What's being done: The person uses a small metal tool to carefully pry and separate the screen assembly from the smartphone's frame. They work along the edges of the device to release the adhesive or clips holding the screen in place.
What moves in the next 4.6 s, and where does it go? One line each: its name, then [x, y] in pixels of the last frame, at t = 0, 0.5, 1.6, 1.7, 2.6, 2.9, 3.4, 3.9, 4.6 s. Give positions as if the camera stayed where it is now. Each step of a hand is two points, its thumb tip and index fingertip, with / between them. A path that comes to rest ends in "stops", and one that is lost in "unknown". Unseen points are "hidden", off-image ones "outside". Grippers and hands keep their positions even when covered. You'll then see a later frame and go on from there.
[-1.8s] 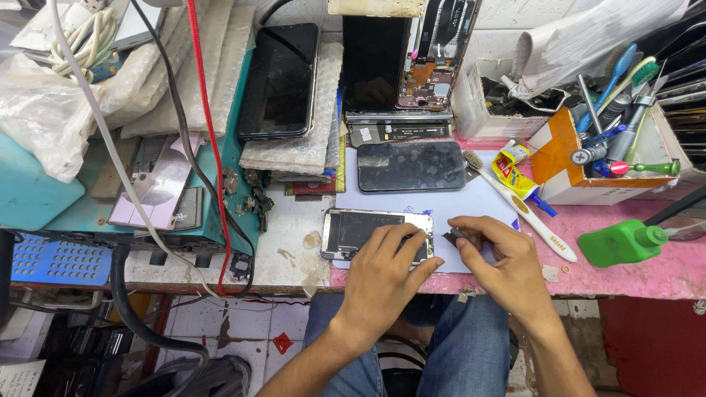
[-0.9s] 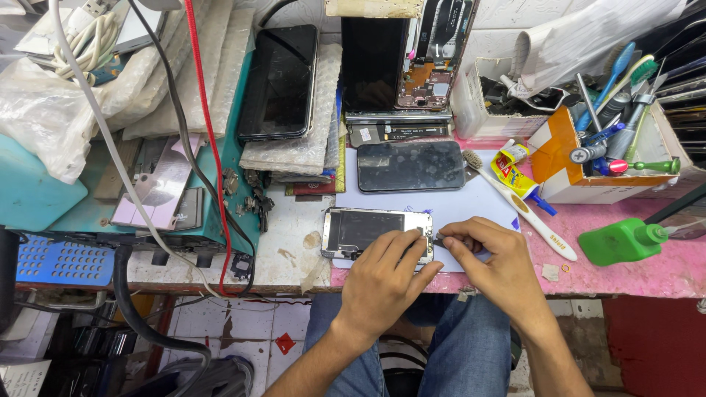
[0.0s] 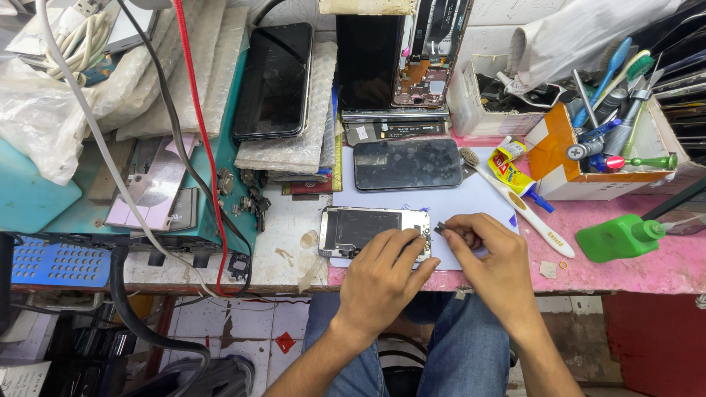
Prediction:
small metal razor blade: [443, 229] [441, 237] [440, 243] [440, 243] [436, 254] [442, 240] stops
left hand: [434, 261]/[421, 242] [435, 261]/[422, 243] [435, 265]/[422, 245] [435, 265]/[423, 244] [433, 264]/[426, 251] [445, 312]/[429, 290] [430, 263]/[422, 250] stops
right hand: [446, 238]/[450, 226] [445, 242]/[444, 229] [446, 243]/[441, 231] [446, 243]/[441, 230] [445, 260]/[443, 253] [449, 242]/[448, 232] [444, 243]/[437, 227] stops

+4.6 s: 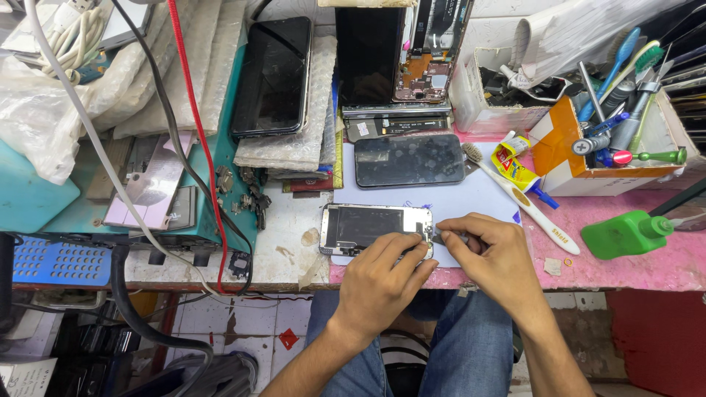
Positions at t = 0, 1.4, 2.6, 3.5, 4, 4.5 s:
small metal razor blade: [441, 238] [442, 249] [442, 243] [442, 249] [456, 230] [445, 251]
right hand: [446, 238]/[440, 225] [449, 247]/[442, 238] [447, 244]/[440, 232] [448, 250]/[441, 242] [459, 233]/[459, 226] [445, 259]/[443, 246]

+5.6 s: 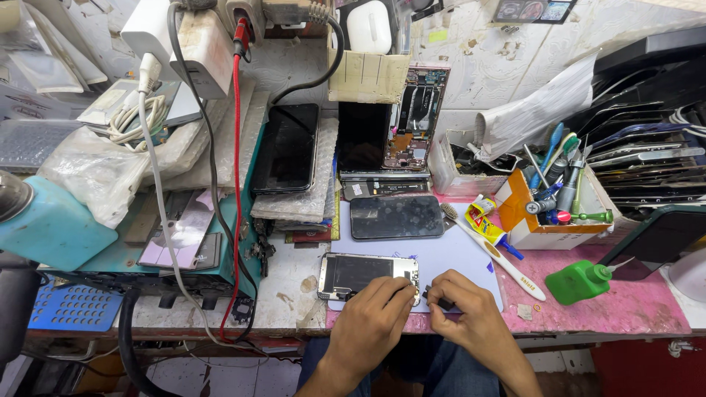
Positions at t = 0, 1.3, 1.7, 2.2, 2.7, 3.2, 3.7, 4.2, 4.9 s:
left hand: [412, 303]/[412, 289] [411, 303]/[411, 289] [411, 304]/[412, 289] [412, 303]/[411, 288] [413, 303]/[412, 288] [412, 302]/[411, 288] [411, 302]/[410, 287] [410, 302]/[410, 287] [404, 320]/[410, 303]
right hand: [432, 309]/[436, 303] [437, 299]/[430, 280] [433, 295]/[427, 283] [432, 296]/[423, 284] [431, 291]/[425, 280] [430, 289]/[424, 279] [429, 291]/[423, 281] [428, 291]/[424, 281] [437, 292]/[432, 281]

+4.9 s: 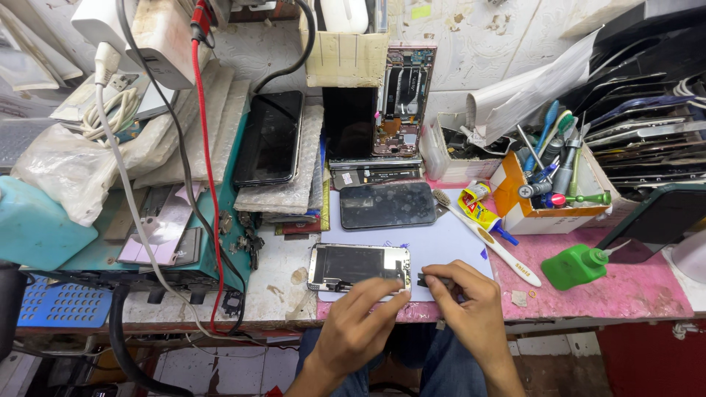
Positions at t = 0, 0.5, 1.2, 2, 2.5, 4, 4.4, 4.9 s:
small metal razor blade: [425, 280] [423, 275] [426, 269] [432, 268] [443, 267] hidden hidden hidden
pin with pink head: hidden hidden hidden hidden hidden [399, 193] [417, 231] [420, 231]
left hand: [396, 310]/[401, 293] [294, 294]/[297, 264] [299, 295]/[306, 268] [298, 300]/[304, 293] [373, 248]/[381, 237] [384, 211]/[381, 200] [393, 239]/[397, 233] [401, 248]/[400, 233]
right hand: [431, 281]/[426, 269] [426, 280]/[425, 264] [433, 275]/[433, 259] [438, 273]/[439, 262] [439, 270]/[439, 257] [398, 203]/[396, 192] [420, 239]/[416, 233] [426, 240]/[425, 239]

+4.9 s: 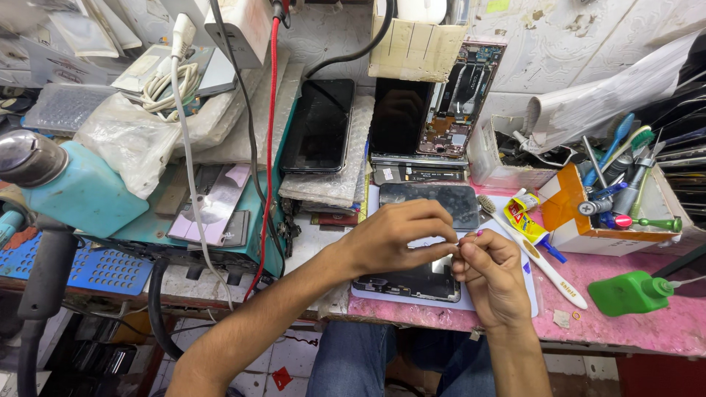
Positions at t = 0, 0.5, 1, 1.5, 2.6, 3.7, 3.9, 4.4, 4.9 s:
phone screen assembly: [407, 276] [407, 276] [407, 276] [407, 276] [407, 276] [442, 238] [432, 231] [431, 232] [427, 234]
pin with pink head: [469, 238] [458, 245] [477, 245] [476, 244] [480, 270] [526, 280] [525, 289] [454, 260] [437, 236]
left hand: [451, 254]/[452, 238] [444, 266]/[443, 262] [453, 269]/[458, 255] [444, 264]/[458, 252] [430, 311]/[466, 237] [436, 217]/[429, 202] [430, 213]/[414, 201] [435, 220]/[421, 207] [435, 224]/[424, 211]
right hand: [470, 247]/[469, 245] [466, 252]/[462, 260] [477, 252]/[473, 249] [473, 249]/[475, 240] [476, 274]/[474, 257] [521, 272]/[528, 267] [521, 274]/[531, 274] [456, 237]/[469, 241] [437, 220]/[449, 221]

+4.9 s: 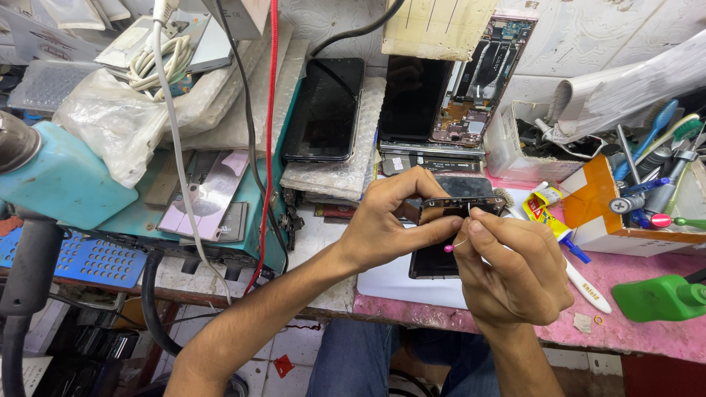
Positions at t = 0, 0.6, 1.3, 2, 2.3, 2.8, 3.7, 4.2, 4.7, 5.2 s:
phone screen assembly: [450, 237] [448, 240] [447, 241] [404, 278] [407, 273] stops
pin with pink head: [459, 238] [467, 246] [466, 247] [532, 256] [497, 269] [476, 282] [467, 278] [472, 281] [468, 279] [475, 283]
left hand: [455, 223]/[444, 209] [457, 229]/[449, 213] [457, 230]/[451, 212] [445, 280]/[445, 240] [450, 278]/[451, 245] [449, 278]/[446, 251] stops
right hand: [459, 220]/[474, 221] [462, 225]/[478, 226] [463, 224]/[476, 225] [516, 249]/[524, 235] [493, 269]/[488, 254] [482, 289]/[474, 271] [477, 285]/[466, 265] stops

